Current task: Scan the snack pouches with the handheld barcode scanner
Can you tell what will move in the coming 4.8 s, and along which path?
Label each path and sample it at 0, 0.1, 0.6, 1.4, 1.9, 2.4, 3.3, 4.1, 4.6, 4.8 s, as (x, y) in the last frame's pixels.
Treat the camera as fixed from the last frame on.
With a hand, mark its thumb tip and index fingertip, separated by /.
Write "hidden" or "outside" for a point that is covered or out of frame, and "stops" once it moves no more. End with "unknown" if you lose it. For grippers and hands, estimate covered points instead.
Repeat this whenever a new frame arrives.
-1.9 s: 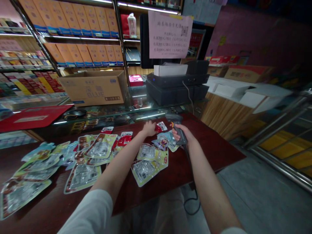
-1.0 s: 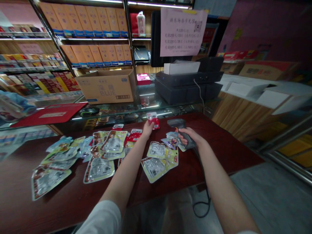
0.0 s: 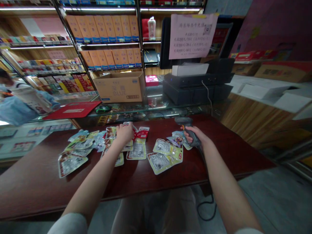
small red snack pouch: (132, 129) (133, 132) (138, 133) (130, 140) stops
light blue snack pouch: (177, 136) (177, 136) (177, 136) (177, 136) (180, 136) (171, 130) (157, 120) (157, 119) (155, 120) (142, 120)
left hand: (131, 130)/(131, 124) (127, 131)/(128, 121) (146, 141)/(146, 133) (132, 146)/(135, 140) (180, 141)/(174, 134) unknown
right hand: (184, 128)/(182, 128) (183, 128)/(181, 129) (184, 128)/(182, 129) (184, 128)/(181, 129) (190, 124)/(187, 125) (190, 124)/(186, 125) (185, 129)/(182, 130) (184, 129)/(182, 131) (190, 125)/(185, 125) (190, 125)/(186, 125)

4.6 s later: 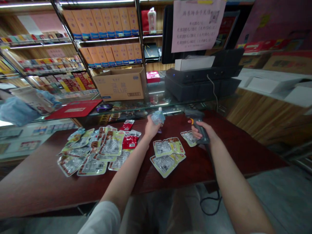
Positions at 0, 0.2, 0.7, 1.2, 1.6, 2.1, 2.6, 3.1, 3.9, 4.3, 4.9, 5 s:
handheld barcode scanner: (198, 125) (198, 124) (197, 126) (198, 125) (199, 126) (205, 125) (198, 126) (189, 130) (191, 129) (192, 127) stops
light blue snack pouch: (157, 117) (144, 118) (110, 132) (115, 131) stops
small yellow snack pouch: (189, 138) (189, 138) (189, 138) (189, 138) (189, 138) (192, 137) (163, 116) (155, 118) (152, 119) (123, 129) (123, 129) (120, 129)
left hand: (160, 124)/(152, 115) (145, 125)/(138, 114) (109, 134)/(101, 128) (121, 136)/(118, 128) (156, 136)/(156, 132) (190, 141)/(184, 130) (164, 122)/(158, 120) (158, 124)/(153, 120) (151, 125)/(149, 119) (122, 133)/(116, 126) (125, 138)/(129, 134) (126, 138)/(127, 133)
right hand: (195, 122)/(189, 122) (195, 122)/(190, 122) (194, 123)/(189, 123) (194, 123)/(190, 123) (196, 122)/(191, 122) (201, 120)/(195, 119) (194, 125)/(188, 124) (185, 132)/(182, 131) (187, 129)/(182, 128) (188, 128)/(184, 126) stops

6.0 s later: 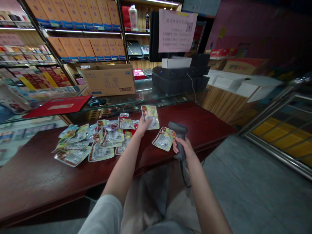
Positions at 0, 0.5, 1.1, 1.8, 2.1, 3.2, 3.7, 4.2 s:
handheld barcode scanner: (179, 137) (174, 134) (174, 132) (176, 118) (177, 120) (180, 120) (173, 125) (171, 127)
yellow and silver snack pouch: (150, 117) (145, 114) (146, 115) (125, 126) (127, 128) (130, 133) stops
yellow and silver snack pouch: (164, 138) (164, 138) (164, 138) (164, 138) (164, 138) (164, 130) (144, 114) (144, 115)
left hand: (153, 119)/(150, 117) (149, 116)/(147, 114) (148, 115)/(147, 114) (123, 124)/(119, 119) (121, 128)/(120, 119) (162, 130)/(159, 126) (141, 112)/(137, 112) (140, 114)/(137, 111)
right hand: (175, 137)/(174, 137) (169, 134)/(168, 135) (169, 134)/(169, 135) (175, 118)/(172, 119) (175, 119)/(173, 120) (178, 118)/(175, 119) (171, 125)/(167, 126) (168, 127)/(167, 129)

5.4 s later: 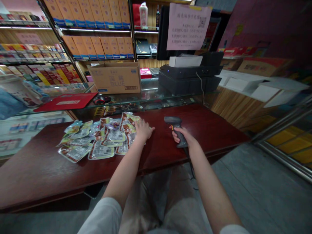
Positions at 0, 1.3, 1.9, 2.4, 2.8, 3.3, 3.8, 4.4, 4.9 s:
handheld barcode scanner: (176, 129) (167, 126) (146, 122) (125, 124) (130, 127) (142, 129) (144, 135) (141, 132) (136, 127)
yellow and silver snack pouch: (137, 123) (142, 126) (142, 126) (142, 126) (148, 117) (168, 110) (166, 110) (176, 113) (186, 119)
left hand: (154, 125)/(150, 118) (169, 124)/(167, 124) (143, 118)/(149, 122) (124, 117)/(131, 123) (129, 124)/(137, 129) (143, 124)/(148, 128) (145, 129)/(148, 136) (142, 128)/(147, 133) (137, 123)/(140, 133)
right hand: (174, 129)/(171, 128) (172, 129)/(169, 123) (177, 124)/(176, 122) (141, 125)/(145, 119) (149, 119)/(151, 116) (171, 109)/(173, 107) (168, 109)/(169, 108) (178, 110)/(182, 110) (189, 114)/(193, 109)

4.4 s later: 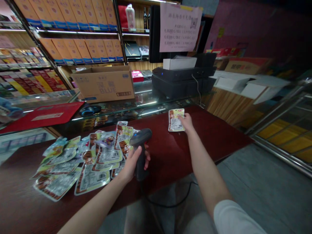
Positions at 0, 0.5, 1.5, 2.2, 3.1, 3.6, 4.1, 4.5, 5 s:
handheld barcode scanner: (140, 150) (134, 145) (128, 131) (148, 140) (136, 137) (128, 135) (129, 136) (131, 136) (146, 145)
small red snack pouch: hidden (142, 139) (140, 143) (168, 123) (187, 128) (188, 132) (191, 140) stops
yellow and silver snack pouch: (126, 148) (126, 148) (126, 148) (126, 148) (126, 148) (126, 148) (143, 160) (156, 138) (172, 125)
yellow and silver snack pouch: (176, 120) (186, 125) (195, 132) stops
left hand: (142, 146)/(147, 148) (135, 140)/(140, 150) (128, 122)/(134, 127) (151, 133)/(154, 137) (137, 129)/(142, 134) (127, 126)/(134, 132) unknown
right hand: (177, 115)/(180, 115) (188, 118)/(192, 113) (140, 137)/(143, 133) (168, 119)/(170, 116) (191, 122)/(195, 116) (179, 123)/(181, 117) (144, 151)/(145, 141) (158, 132)/(163, 121) (174, 118)/(176, 116)

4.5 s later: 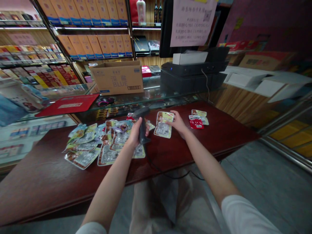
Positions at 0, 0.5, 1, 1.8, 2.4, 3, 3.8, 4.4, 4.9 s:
handheld barcode scanner: (142, 124) (155, 131) (156, 132) (148, 126) (135, 121) (136, 121) (150, 129) (149, 128) (144, 124)
small yellow snack pouch: (149, 125) (149, 125) (149, 125) (149, 125) (149, 125) (144, 122) (166, 109) (163, 110) (181, 112)
yellow and silver snack pouch: (164, 124) (179, 115) (179, 115) (190, 117) (191, 117) (191, 117) (191, 117) (191, 117) hidden
left hand: (143, 116)/(147, 123) (159, 126)/(160, 131) (160, 127)/(161, 133) (149, 120)/(153, 125) (135, 113)/(140, 120) (136, 114)/(141, 123) (154, 122)/(155, 129) (151, 121)/(155, 127) (146, 117)/(150, 124)
right hand: (166, 123)/(170, 114) (181, 111)/(183, 110) (181, 111)/(182, 110) (195, 117)/(205, 111) (178, 117)/(177, 114) (155, 128)/(157, 123) (167, 117)/(172, 114) (167, 119)/(171, 115) (186, 115)/(189, 107)

